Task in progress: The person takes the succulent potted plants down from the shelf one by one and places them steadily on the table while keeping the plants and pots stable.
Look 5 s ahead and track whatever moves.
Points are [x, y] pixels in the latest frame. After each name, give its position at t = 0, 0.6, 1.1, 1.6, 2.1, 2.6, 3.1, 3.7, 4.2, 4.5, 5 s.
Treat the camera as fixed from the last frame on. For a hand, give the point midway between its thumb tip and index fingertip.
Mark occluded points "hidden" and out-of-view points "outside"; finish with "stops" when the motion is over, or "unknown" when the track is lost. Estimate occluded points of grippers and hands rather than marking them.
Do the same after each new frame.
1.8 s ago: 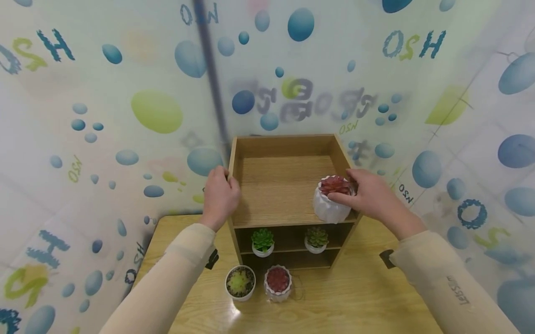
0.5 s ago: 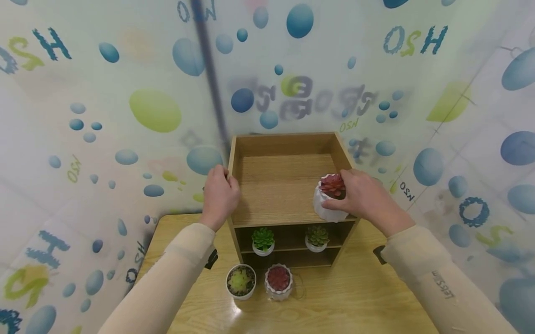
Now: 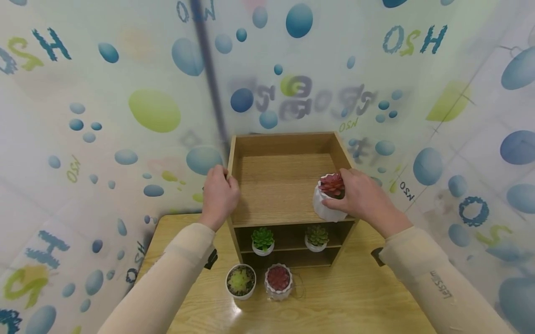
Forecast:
red succulent in white ribbed pot: [331, 197] [330, 198] [331, 202] [333, 208] [338, 214] [343, 221] [347, 227] [350, 236] [347, 243] [344, 249] [341, 255]
right hand: [328, 191] [327, 189] [327, 194] [329, 201] [334, 206] [340, 212] [345, 220] [344, 234] [341, 239] [339, 243] [335, 250]

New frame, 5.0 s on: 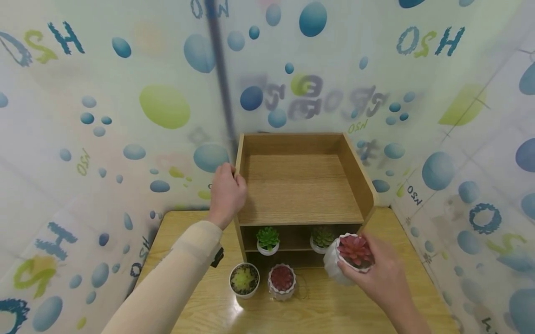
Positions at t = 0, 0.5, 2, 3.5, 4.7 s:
red succulent in white ribbed pot: [349, 258] [346, 264] [338, 274] [324, 285] [321, 288]
right hand: [343, 252] [339, 258] [331, 269] [316, 282] [314, 285]

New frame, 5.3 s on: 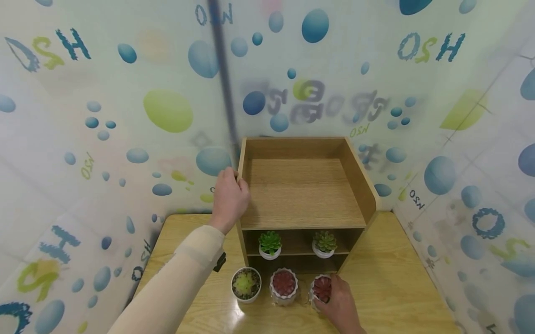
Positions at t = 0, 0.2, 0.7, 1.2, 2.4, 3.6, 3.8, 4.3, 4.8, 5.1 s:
right hand: [316, 289] [316, 287] [316, 286] [313, 284] [323, 271] [325, 253] [325, 251] stops

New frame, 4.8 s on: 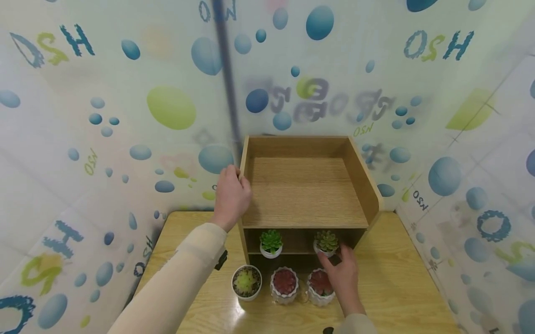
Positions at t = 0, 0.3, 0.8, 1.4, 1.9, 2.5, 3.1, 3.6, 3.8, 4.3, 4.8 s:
olive-green succulent in small white pot: [326, 243] [326, 243] [326, 243] [326, 243] [326, 243] [330, 245] [338, 251] [346, 258] [349, 259] [356, 263] [360, 268]
right hand: [324, 249] [324, 248] [323, 247] [323, 247] [323, 247] [326, 249] [334, 255] [342, 261] [345, 262] [351, 265] [355, 270]

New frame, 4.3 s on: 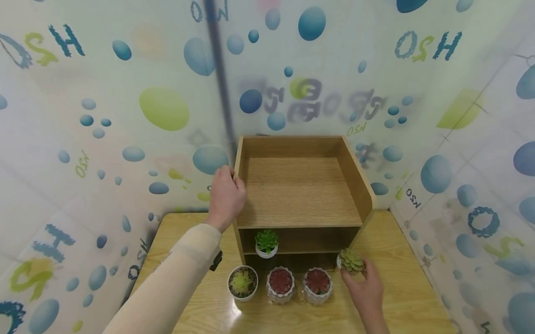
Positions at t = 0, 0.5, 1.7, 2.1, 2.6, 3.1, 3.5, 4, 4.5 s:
olive-green succulent in small white pot: [350, 262] [355, 266] [352, 277] [351, 281] [349, 285] [347, 287] stops
right hand: [346, 264] [350, 269] [348, 280] [347, 284] [346, 288] [344, 291] stops

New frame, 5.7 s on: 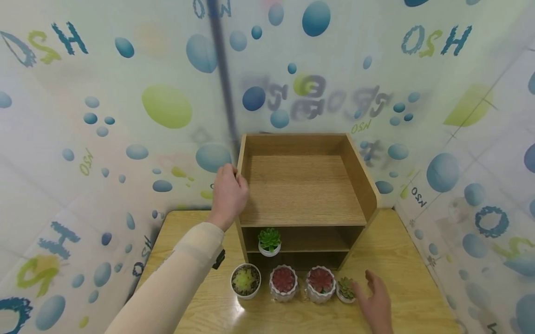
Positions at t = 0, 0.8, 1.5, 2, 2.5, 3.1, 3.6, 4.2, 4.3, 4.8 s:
right hand: [357, 275] [366, 252] [372, 231] [373, 219] [374, 209] [373, 198] [373, 191] stops

